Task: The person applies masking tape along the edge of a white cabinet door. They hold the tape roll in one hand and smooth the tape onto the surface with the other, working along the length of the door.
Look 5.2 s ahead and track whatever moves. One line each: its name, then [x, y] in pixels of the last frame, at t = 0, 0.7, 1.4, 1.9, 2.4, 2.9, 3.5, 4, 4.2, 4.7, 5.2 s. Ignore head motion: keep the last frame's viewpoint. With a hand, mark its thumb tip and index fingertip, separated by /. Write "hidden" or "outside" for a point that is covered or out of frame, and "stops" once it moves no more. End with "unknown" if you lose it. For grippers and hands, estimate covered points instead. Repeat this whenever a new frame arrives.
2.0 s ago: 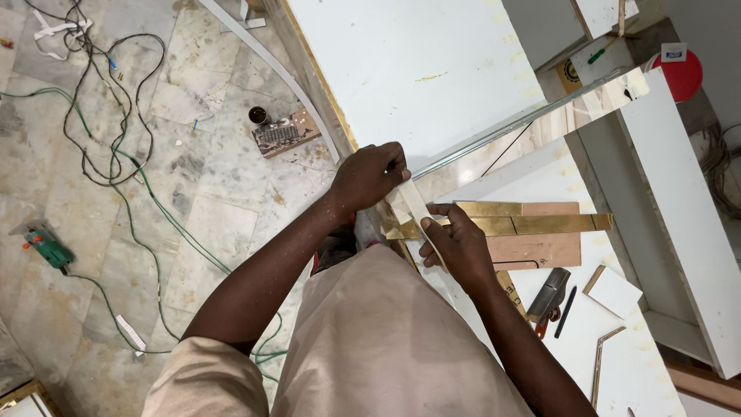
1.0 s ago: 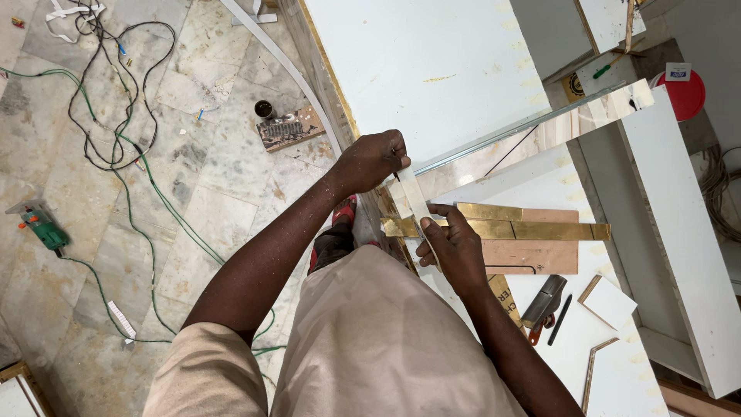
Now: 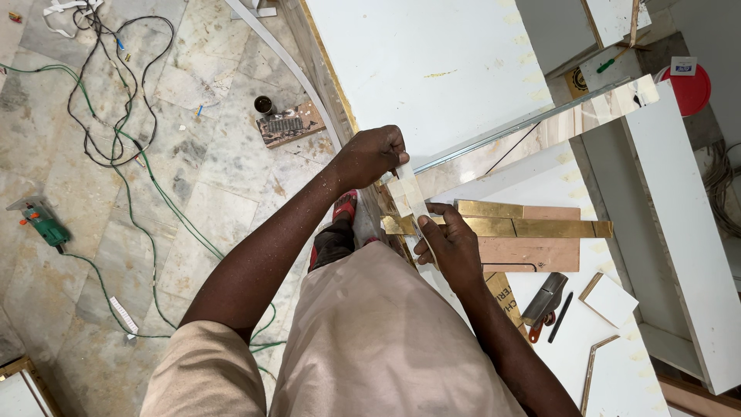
masking tape roll: [427, 240] [430, 240] [421, 234] [407, 221] [410, 215] [410, 217] [413, 212] [414, 213] [406, 217] [406, 219] [415, 192]
left hand: [408, 156]/[396, 159] [413, 157]/[400, 161] [411, 170]/[395, 167] [398, 170]/[379, 168] [413, 147]/[397, 157] [440, 166]/[391, 184] [421, 179]/[404, 151] [413, 177]/[414, 133] [414, 179]/[414, 135] [412, 173]/[415, 129] [443, 126]/[404, 139]
right hand: [423, 218]/[422, 213] [425, 218]/[423, 213] [418, 204]/[422, 207] [405, 193]/[416, 197] [406, 196]/[417, 199] [407, 190]/[417, 193] [409, 182]/[412, 178] [411, 180]/[402, 181] [412, 176]/[401, 180] [413, 187]/[405, 189] [405, 183]/[415, 179]

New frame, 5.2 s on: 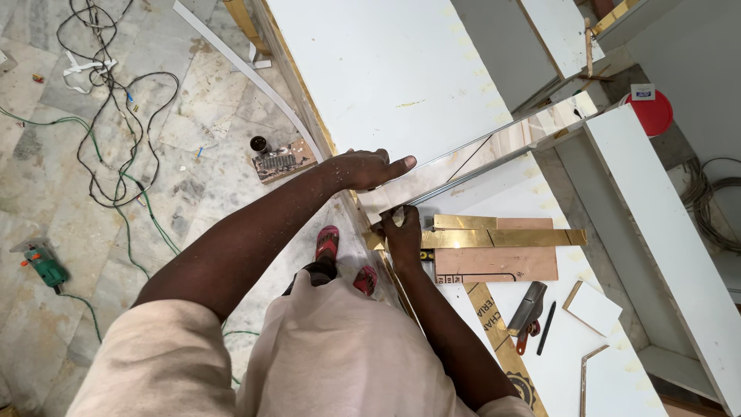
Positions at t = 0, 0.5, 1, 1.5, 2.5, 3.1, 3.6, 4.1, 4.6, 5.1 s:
masking tape roll: [394, 220] [393, 226] [400, 245] [401, 254] [402, 242] hidden hidden hidden hidden [384, 185]
left hand: [411, 158]/[379, 171] [406, 164]/[384, 181] [361, 229]/[356, 170] [360, 237]/[339, 166] [356, 170]/[362, 181] [351, 196]/[356, 190] [345, 204]/[352, 187] [355, 206]/[351, 193] [354, 191]/[355, 181] [377, 161]/[376, 154]
right hand: [384, 213]/[393, 208] [381, 219]/[388, 212] [391, 247]/[397, 238] [393, 257]/[398, 250] [398, 236]/[405, 230] [369, 221]/[391, 210] [369, 233]/[385, 229] [370, 236]/[386, 232] [372, 233]/[397, 227] [369, 193]/[397, 170]

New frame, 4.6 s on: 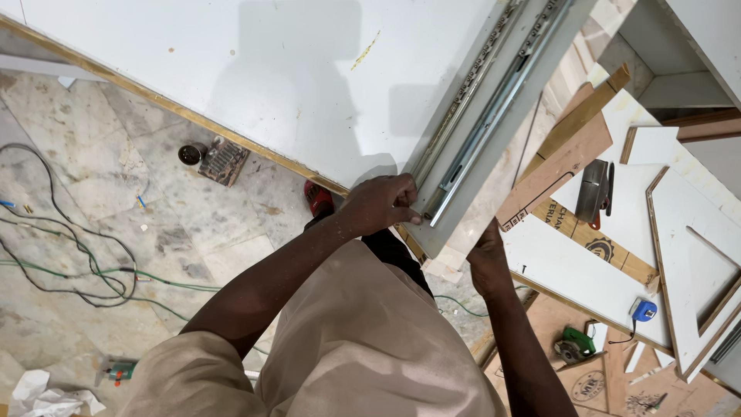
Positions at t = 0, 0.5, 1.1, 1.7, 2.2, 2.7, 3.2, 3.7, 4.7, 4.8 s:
masking tape roll: hidden [496, 239] [499, 238] [477, 234] [473, 228] [469, 226] [464, 219] [451, 210] [466, 203] [466, 203]
left hand: [422, 220]/[409, 202] [481, 225]/[459, 203] [460, 188]/[447, 192] [429, 181]/[422, 185] [427, 173]/[419, 177] [422, 169]/[417, 175] [419, 164]/[408, 172] [417, 160]/[406, 167] [472, 191]/[444, 182] [469, 188]/[446, 182]
right hand: [457, 237]/[470, 207] [480, 250]/[487, 198] [496, 234]/[510, 174] [475, 221]/[465, 203] [470, 215]/[462, 196] [466, 211]/[455, 197] [462, 208]/[454, 193] [449, 199]/[444, 186] [453, 181]/[448, 169] [451, 177]/[446, 165]

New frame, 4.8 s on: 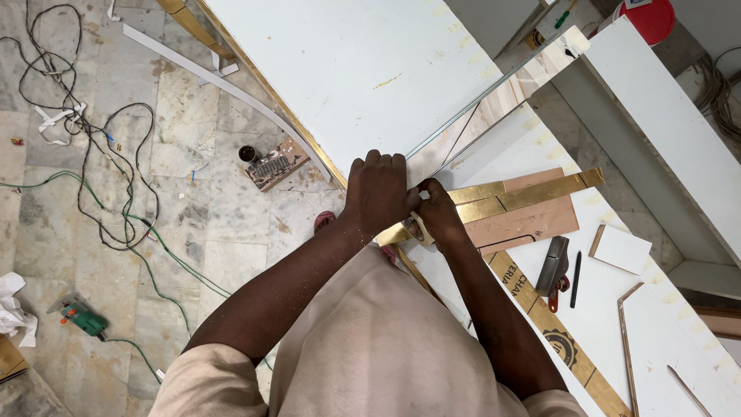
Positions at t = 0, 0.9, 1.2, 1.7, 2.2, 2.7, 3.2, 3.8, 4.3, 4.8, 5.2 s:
masking tape roll: [419, 228] [405, 228] [417, 213] [410, 199] [448, 214] [445, 211] [451, 228] [444, 229] [440, 230] [434, 229] [426, 223]
left hand: [411, 194]/[393, 180] [393, 195]/[395, 169] [419, 199]/[388, 159] [400, 155]/[384, 158] [411, 168]/[402, 161] [438, 182]/[426, 181] [407, 136]/[396, 142] [398, 136]/[389, 142] [396, 136]/[386, 143] [393, 141]/[383, 148] [398, 158]/[386, 164]
right hand: [410, 198]/[411, 190] [415, 194]/[405, 195] [409, 197]/[418, 191] [396, 197]/[411, 186] [433, 220]/[445, 191] [441, 209]/[461, 174] [446, 202]/[436, 203] [432, 196]/[430, 207] [429, 199]/[427, 211] [424, 201]/[423, 211] [415, 196]/[413, 205]

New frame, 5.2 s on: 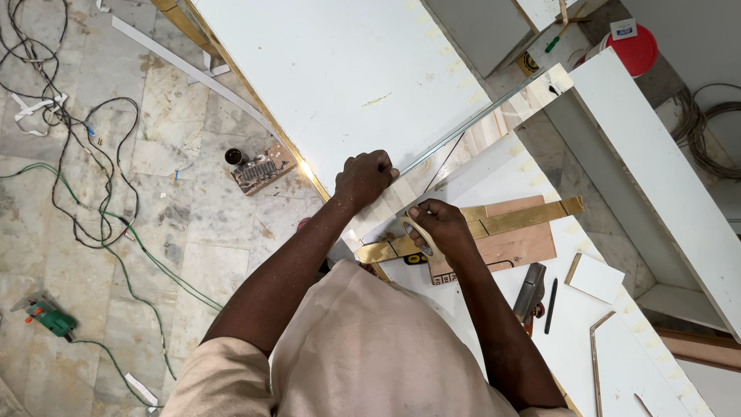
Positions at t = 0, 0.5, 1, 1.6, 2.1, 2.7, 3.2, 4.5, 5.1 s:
masking tape roll: [420, 236] [419, 236] [418, 235] [419, 236] [411, 237] [411, 229] [409, 227] [456, 216] [454, 195]
left hand: [398, 171]/[386, 176] [405, 179]/[395, 183] [400, 173]/[391, 172] [415, 202]/[398, 184] [404, 196]/[403, 185] [409, 202]/[404, 173] [399, 205]/[403, 173] [419, 177]/[407, 161] [451, 162]/[440, 166]
right hand: [412, 209]/[410, 218] [411, 208]/[407, 213] [409, 206]/[406, 214] [412, 205]/[407, 208] [417, 200]/[408, 204] [415, 192]/[409, 195] [425, 195]/[416, 195] [439, 224]/[457, 185] [449, 194]/[485, 158]

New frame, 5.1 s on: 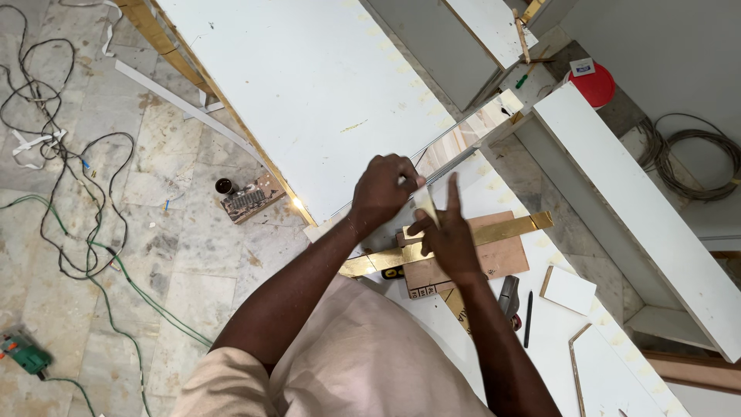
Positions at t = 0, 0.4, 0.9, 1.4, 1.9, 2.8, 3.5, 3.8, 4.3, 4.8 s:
masking tape roll: [426, 211] [417, 223] [405, 223] [402, 224] [403, 226] [404, 231] [410, 237] [408, 237] [395, 238] [388, 233]
left hand: [422, 180]/[412, 185] [389, 162]/[383, 170] [377, 157]/[371, 167] [375, 159]/[369, 170] [380, 170]/[370, 178] [387, 182]/[375, 179] [400, 205]/[382, 189] [400, 206]/[384, 188] [382, 195]/[385, 183] [414, 185]/[380, 199]
right hand: [420, 210]/[454, 176] [413, 207]/[418, 202] [401, 206]/[406, 204] [400, 207]/[404, 205] [398, 207]/[402, 206] [396, 207]/[402, 208] [403, 208]/[397, 207] [403, 208]/[395, 209] [408, 207]/[399, 209] [400, 199]/[394, 208]

